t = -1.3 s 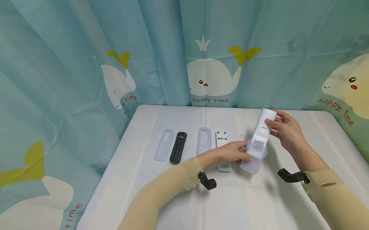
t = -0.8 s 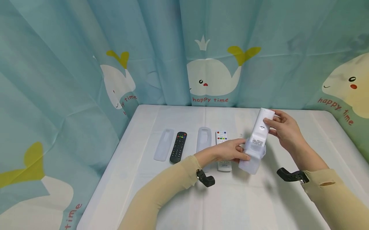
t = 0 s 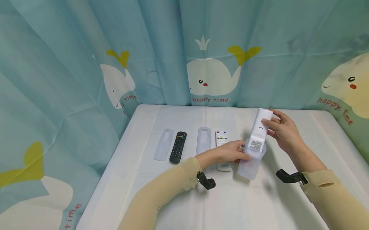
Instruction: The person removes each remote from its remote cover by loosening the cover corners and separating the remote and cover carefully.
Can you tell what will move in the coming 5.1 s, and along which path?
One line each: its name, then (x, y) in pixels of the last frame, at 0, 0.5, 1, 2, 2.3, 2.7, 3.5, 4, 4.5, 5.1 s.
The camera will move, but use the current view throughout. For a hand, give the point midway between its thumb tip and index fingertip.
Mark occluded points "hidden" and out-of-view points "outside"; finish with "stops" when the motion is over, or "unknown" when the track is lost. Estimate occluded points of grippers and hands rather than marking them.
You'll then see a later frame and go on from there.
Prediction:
white remote control: (260, 132) (260, 131) (261, 131) (260, 131) (260, 130) (260, 129) (261, 130) (274, 122) (280, 120) (276, 128)
translucent silicone remote cover: (251, 160) (251, 160) (251, 161) (251, 164) (247, 164) (245, 164) (246, 166) (246, 162) (244, 154) (246, 148)
left hand: (252, 155) (253, 153) (253, 152) (251, 158) (253, 153) (252, 152) (254, 150) (253, 152) (245, 145) (242, 138)
right hand: (266, 114) (265, 117) (266, 116) (265, 116) (265, 115) (265, 114) (267, 115) (286, 109) (291, 112) (286, 131)

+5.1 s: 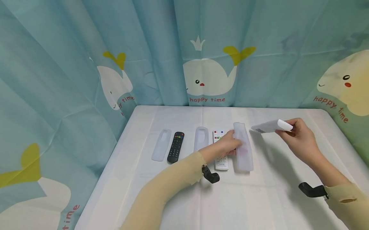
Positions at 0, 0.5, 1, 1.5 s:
white remote control: (272, 127) (271, 135) (269, 144) (267, 148)
translucent silicone remote cover: (243, 147) (249, 147) stops
left hand: (239, 137) (245, 138) (248, 142) (243, 142)
right hand: (282, 129) (280, 140) (274, 155) (272, 159)

